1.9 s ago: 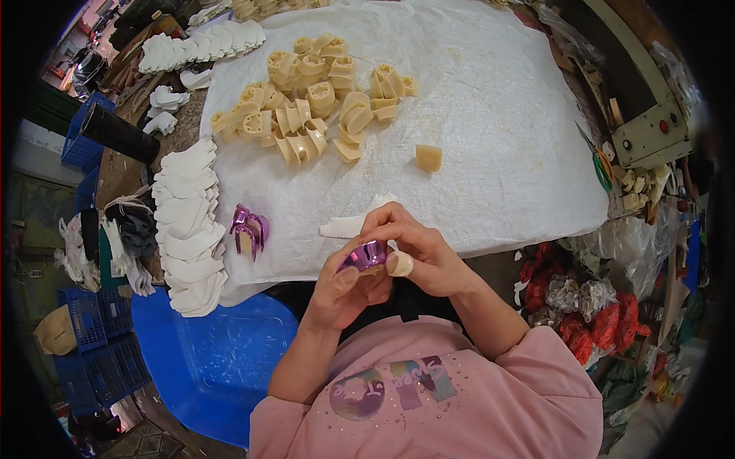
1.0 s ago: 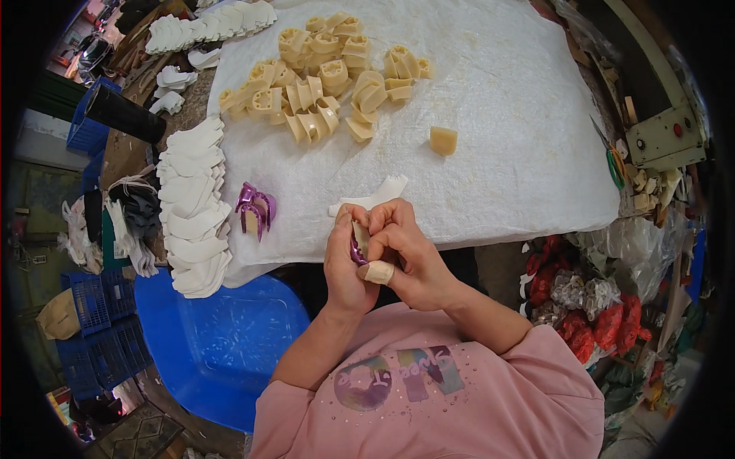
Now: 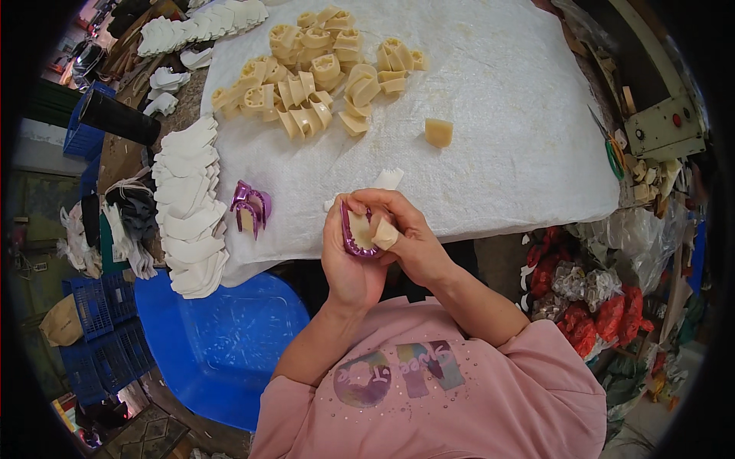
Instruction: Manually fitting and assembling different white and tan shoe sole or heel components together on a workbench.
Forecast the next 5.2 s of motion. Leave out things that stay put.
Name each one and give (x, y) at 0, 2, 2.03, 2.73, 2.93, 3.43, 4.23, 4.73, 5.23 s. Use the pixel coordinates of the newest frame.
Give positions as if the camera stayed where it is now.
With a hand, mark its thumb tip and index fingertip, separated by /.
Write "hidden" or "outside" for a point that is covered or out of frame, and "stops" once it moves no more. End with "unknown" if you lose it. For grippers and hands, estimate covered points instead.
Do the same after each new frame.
purple-covered heel block: (361, 231) (342, 218) (335, 218) (286, 199) stops
white-backed purple heel wrap strip: (382, 184) (382, 184) (382, 184) (364, 180) (347, 212) (339, 208) (329, 228) (334, 216) (357, 214)
tan plastic heel block: (439, 132) (439, 132) (439, 132) (439, 132) (439, 132) (435, 155) (368, 237) (364, 217) (371, 213)
left hand: (333, 206)/(357, 217) (349, 230)/(334, 210) (340, 227)/(325, 208) (326, 219)/(318, 197) (359, 215)/(370, 197) (328, 211)/(342, 192) (343, 231)/(366, 209) (324, 228)/(331, 209) (347, 232)/(351, 217)
right hand: (363, 237)/(353, 198) (354, 237)/(350, 205) (359, 235)/(357, 199) (392, 200)/(386, 189) (395, 205)/(386, 186) (439, 170)/(435, 141) (384, 230)/(379, 220) (389, 225)/(383, 220) (396, 230)/(380, 220)

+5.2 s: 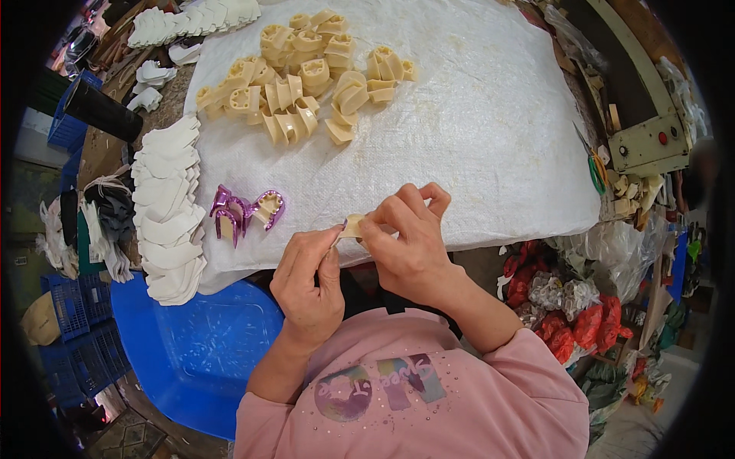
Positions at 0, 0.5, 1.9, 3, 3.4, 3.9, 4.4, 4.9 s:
white-backed purple heel wrap strip: (343, 227) (348, 250) (358, 268) (371, 244) (352, 251) (379, 249) (363, 244) (387, 293)
tan plastic heel block: (356, 226) (363, 253) (375, 250) (370, 252) (365, 248) (366, 245) (364, 260) (386, 278)
left hand: (330, 244)/(335, 228) (353, 254)/(348, 243) (368, 263)/(366, 272) (367, 260)/(357, 258) (372, 252)/(363, 246) (363, 260)/(356, 254) (357, 253)/(365, 208) (350, 266)/(359, 210)
right hand: (379, 242)/(364, 233) (373, 259)/(366, 247) (406, 242)/(381, 237) (380, 239)/(366, 211) (372, 247)/(372, 234) (398, 248)/(383, 208) (367, 277)/(359, 233) (361, 248)/(353, 252)

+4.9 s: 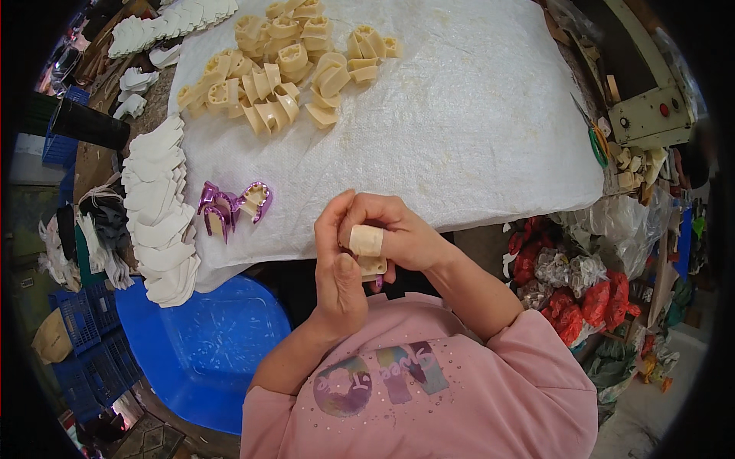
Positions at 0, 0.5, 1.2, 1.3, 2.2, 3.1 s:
white-backed purple heel wrap strip: (376, 282) (337, 230) (338, 226) (345, 226) (355, 223) (339, 206)
tan plastic heel block: (372, 266) (346, 239) (343, 230) (351, 228) (360, 232) (334, 221)
left hand: (333, 256)/(345, 195) (328, 231)/(324, 194) (375, 269)/(313, 188) (370, 253)/(322, 190) (377, 237)/(345, 220) (344, 223)/(314, 208)
right hand: (348, 235)/(341, 240) (356, 243)/(325, 218) (346, 230)/(352, 215) (353, 224)/(351, 211) (371, 203)/(356, 211) (377, 196)/(348, 184)

